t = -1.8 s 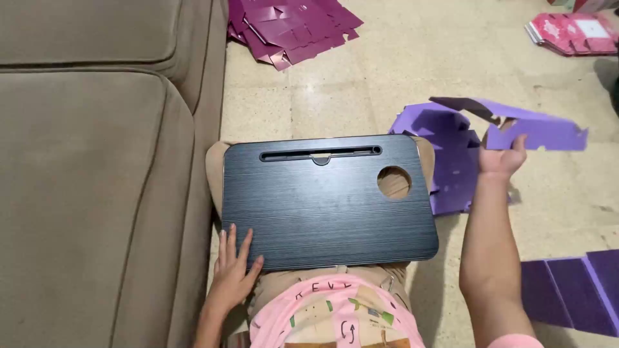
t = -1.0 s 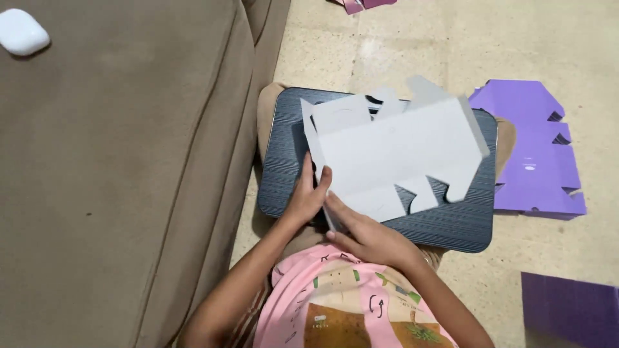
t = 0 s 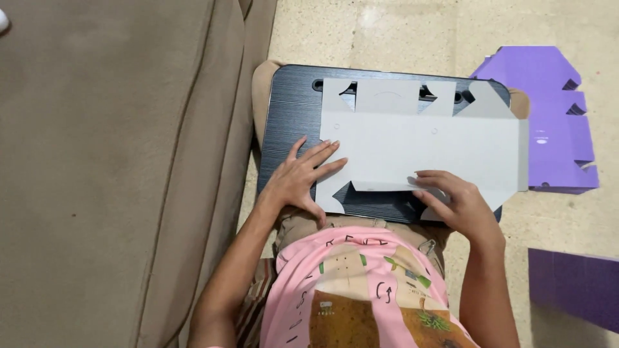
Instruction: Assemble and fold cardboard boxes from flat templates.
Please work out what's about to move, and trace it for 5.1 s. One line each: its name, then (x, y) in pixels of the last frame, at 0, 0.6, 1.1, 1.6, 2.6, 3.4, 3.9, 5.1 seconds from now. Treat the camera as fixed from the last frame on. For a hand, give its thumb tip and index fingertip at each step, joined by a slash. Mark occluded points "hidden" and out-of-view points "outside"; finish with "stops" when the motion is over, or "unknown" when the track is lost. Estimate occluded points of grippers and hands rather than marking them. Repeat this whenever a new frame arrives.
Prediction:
purple and gray cardboard box template: (422, 153) (419, 155) (421, 141) (423, 136) stops
left hand: (325, 231)/(348, 160) (315, 185)/(336, 161) (318, 184)/(337, 154) (356, 172)/(365, 158) (354, 171)/(364, 158) (355, 171)/(364, 158) (355, 171)/(364, 158) (359, 208)/(360, 157)
right hand: (416, 195)/(412, 183) (384, 176)/(373, 169) (387, 174)/(360, 161) (366, 180)/(363, 158) (364, 183)/(361, 176) (374, 176)/(373, 174) (388, 179)/(388, 176) (464, 162)/(429, 165)

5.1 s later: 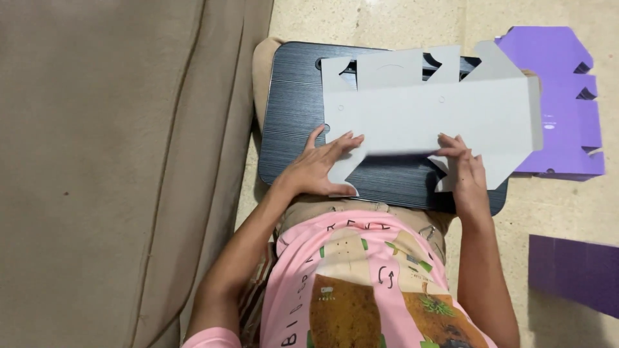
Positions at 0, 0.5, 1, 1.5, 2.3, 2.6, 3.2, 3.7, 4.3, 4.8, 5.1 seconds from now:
purple and gray cardboard box template: (431, 118) (434, 109) (434, 102) (435, 102) (434, 103) (434, 103) (432, 103) (431, 103) (431, 103) (406, 114) (409, 112)
left hand: (360, 196)/(362, 143) (343, 199)/(361, 151) (352, 155)/(348, 125) (355, 153)/(359, 136) (351, 152)/(357, 137) (351, 151)/(357, 136) (350, 152)/(356, 136) (338, 141)/(343, 122) (346, 154)/(347, 138) (301, 134)/(311, 123) (311, 116)/(319, 107)
right hand: (470, 149)/(434, 153) (478, 126)/(453, 123) (489, 121)/(477, 120) (368, 188)/(359, 175) (360, 176)/(350, 171) (362, 174)/(355, 170) (376, 170)/(370, 168) (416, 179)/(407, 171) (480, 154)/(486, 157) (447, 163)/(451, 140) (421, 158)/(433, 134)

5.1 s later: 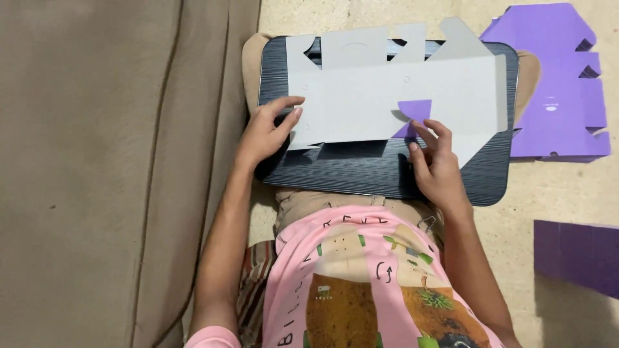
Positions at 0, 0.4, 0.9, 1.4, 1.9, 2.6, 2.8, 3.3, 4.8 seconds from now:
purple and gray cardboard box template: (399, 101) (401, 99) (409, 95) (414, 93) (411, 93) (408, 97) (402, 97) (396, 99) (404, 96)
left hand: (299, 110)/(307, 100) (390, 100)/(376, 97) (414, 119)/(393, 87) (410, 118)/(383, 104) (411, 118)/(386, 101) (413, 120)/(389, 96) (393, 117)/(380, 100) (393, 137)/(433, 116) (390, 129)/(449, 118)
right hand: (414, 147)/(425, 122) (402, 146)/(399, 139) (396, 152)/(395, 136) (405, 144)/(401, 137) (421, 139)/(416, 137) (430, 143)/(432, 129) (432, 143)/(433, 135) (482, 156)/(479, 154) (443, 154)/(440, 138)

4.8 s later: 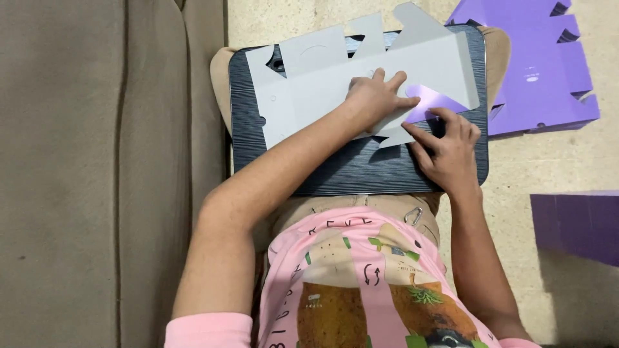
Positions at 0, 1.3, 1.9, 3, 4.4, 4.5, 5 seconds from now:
purple and gray cardboard box template: (366, 89) (365, 91) (363, 90) (359, 90) (344, 107) stops
left hand: (360, 123)/(415, 104) (362, 124)/(409, 101) (369, 129)/(416, 97) (366, 126)/(412, 99) (348, 142)/(395, 117) (347, 143)/(395, 116) (344, 142)/(386, 101)
right hand: (411, 141)/(406, 126) (395, 125)/(405, 126) (407, 130)/(408, 129) (444, 113)/(449, 120) (439, 133)/(437, 132) (440, 132)/(441, 136) (439, 137)/(438, 126)

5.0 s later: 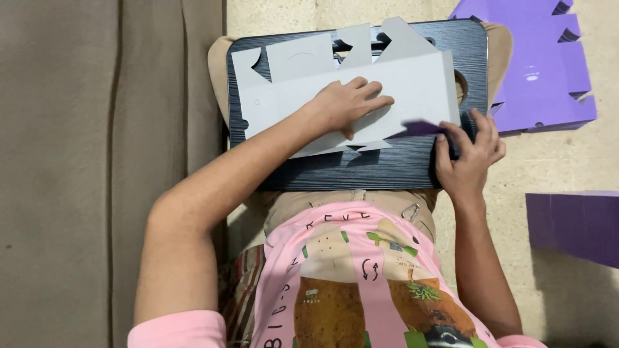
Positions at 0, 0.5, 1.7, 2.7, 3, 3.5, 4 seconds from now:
purple and gray cardboard box template: (348, 103) (352, 103) (356, 91) (349, 70) stops
left hand: (347, 140)/(390, 99) (347, 144)/(390, 85) (340, 91)/(367, 79) (349, 166)/(399, 107) (347, 163)/(411, 102) stops
right hand: (443, 137)/(442, 126) (477, 141)/(474, 126) (388, 184)/(388, 175) (369, 162)/(382, 147) (354, 186)/(348, 177) (358, 180)/(355, 176) (371, 169)/(368, 171)

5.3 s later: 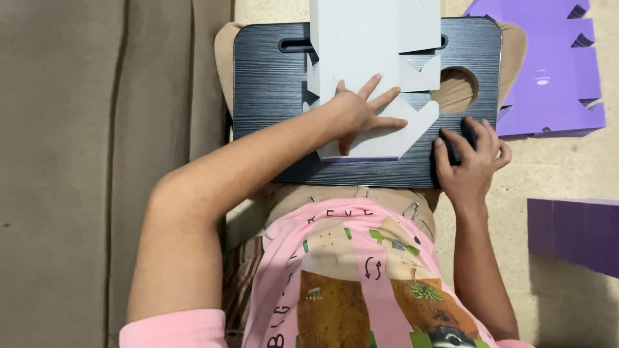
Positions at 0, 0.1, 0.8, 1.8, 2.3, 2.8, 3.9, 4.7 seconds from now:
purple and gray cardboard box template: (364, 56) (364, 55) (364, 60) (438, 74) (437, 74) stops
left hand: (342, 159)/(406, 124) (344, 162)/(406, 123) (353, 166)/(405, 121) (370, 107)/(395, 95) (365, 121)/(405, 97) (353, 124)/(406, 100) (358, 102)/(405, 98) (349, 129)/(399, 100)
right hand: (441, 139)/(443, 132) (441, 138)/(444, 131) (425, 143)/(437, 124) (366, 163)/(373, 131) (366, 163)/(363, 145) (358, 179)/(350, 166) (348, 164)/(355, 164) (396, 133)/(401, 134)

